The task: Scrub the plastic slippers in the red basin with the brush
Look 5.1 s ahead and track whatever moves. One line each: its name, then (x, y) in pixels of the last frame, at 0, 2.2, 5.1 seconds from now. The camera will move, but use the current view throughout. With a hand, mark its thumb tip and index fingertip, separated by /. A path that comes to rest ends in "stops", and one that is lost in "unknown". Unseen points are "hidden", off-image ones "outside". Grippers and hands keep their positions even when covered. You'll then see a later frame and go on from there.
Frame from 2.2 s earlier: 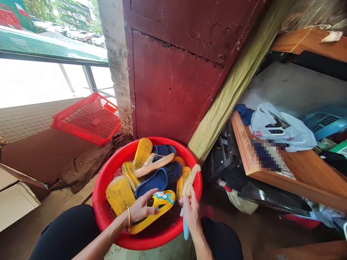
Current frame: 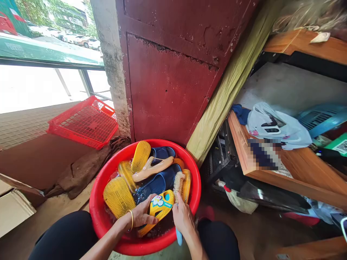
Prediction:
scrub brush with light blue handle: (178, 188) (165, 197) (155, 184)
small yellow slipper with teal insole: (157, 210) (152, 190) (161, 164)
small yellow slipper with blue insole: (186, 185) (186, 185) (150, 201)
left hand: (156, 224)/(161, 198) (150, 206)/(149, 184) (152, 207)/(156, 193)
right hand: (177, 204)/(177, 193) (176, 216)/(168, 201) (163, 199)/(162, 183)

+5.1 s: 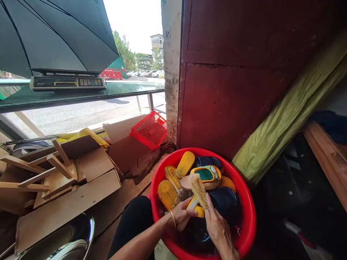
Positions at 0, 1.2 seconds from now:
left hand: (198, 217)/(200, 203) (190, 216)/(193, 206)

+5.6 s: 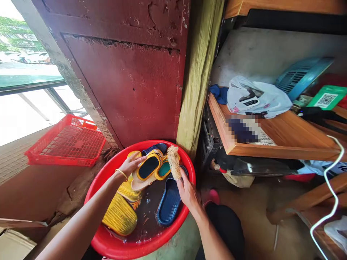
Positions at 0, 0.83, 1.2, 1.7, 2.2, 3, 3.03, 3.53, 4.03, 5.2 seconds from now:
scrub brush with light blue handle: (175, 165) (154, 195) (148, 199) (143, 188) (147, 192) (150, 194) (149, 195) (155, 189) (155, 196) (149, 192)
small yellow slipper with blue insole: (148, 167) (140, 171) stops
large yellow closed-toe slipper with cartoon print: (120, 215) (140, 209) (144, 212) (123, 198) (121, 198) (132, 205) (132, 206) (141, 199) (131, 216) (143, 213)
left hand: (146, 156)/(142, 152) (130, 200)/(125, 198) (137, 204)/(137, 204) (113, 190)/(118, 186) (106, 192)/(113, 186) (117, 192)/(125, 193) (118, 192)/(125, 192) (151, 209)/(146, 193) (146, 208)/(138, 204) (152, 209)/(150, 192)
right hand: (180, 180)/(181, 168) (170, 202)/(165, 200) (162, 211)/(155, 200) (155, 204)/(152, 189) (159, 210)/(150, 197) (161, 211)/(157, 195) (161, 211)/(157, 195) (159, 212)/(160, 196) (154, 212)/(155, 201) (157, 225)/(150, 208)

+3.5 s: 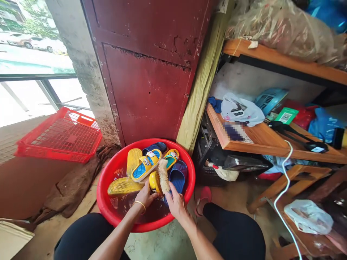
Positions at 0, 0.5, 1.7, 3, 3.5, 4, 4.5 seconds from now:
scrub brush with light blue handle: (164, 177) (163, 183) (159, 180) (154, 205) (170, 174) (157, 180) (160, 179)
large yellow closed-toe slipper with cartoon print: (155, 183) (152, 192) (157, 193) (151, 187) (155, 189) (154, 190) (154, 185)
left hand: (159, 194)/(154, 182) (158, 191)/(149, 189) (161, 194)/(157, 182) (146, 180)/(151, 180) (153, 179)/(156, 182) (158, 201)/(161, 191) (153, 198)/(157, 180)
right hand: (168, 194)/(168, 183) (164, 195)/(163, 187) (168, 204)/(161, 191) (172, 229)/(158, 215) (168, 187)/(171, 177) (168, 201)/(161, 190) (173, 198)/(166, 188)

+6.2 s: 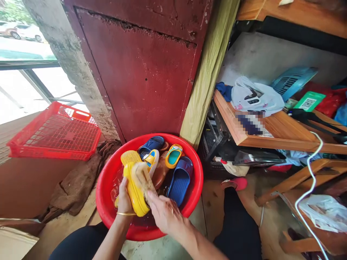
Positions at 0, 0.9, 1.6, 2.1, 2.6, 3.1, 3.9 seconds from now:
scrub brush with light blue handle: (144, 179) (148, 196) (155, 201) (157, 203) (163, 191) (160, 192) (152, 204)
left hand: (128, 178)/(136, 174) (128, 179)/(139, 176) (128, 178)/(133, 176) (135, 176)/(138, 178) (117, 180)/(130, 176) (144, 180)/(139, 174) (137, 179)/(145, 178)
right hand: (152, 206)/(148, 192) (149, 202)/(141, 201) (166, 213)/(158, 208) (175, 211)/(163, 210) (182, 209)/(169, 198) (168, 205)/(160, 196) (165, 220)/(156, 209)

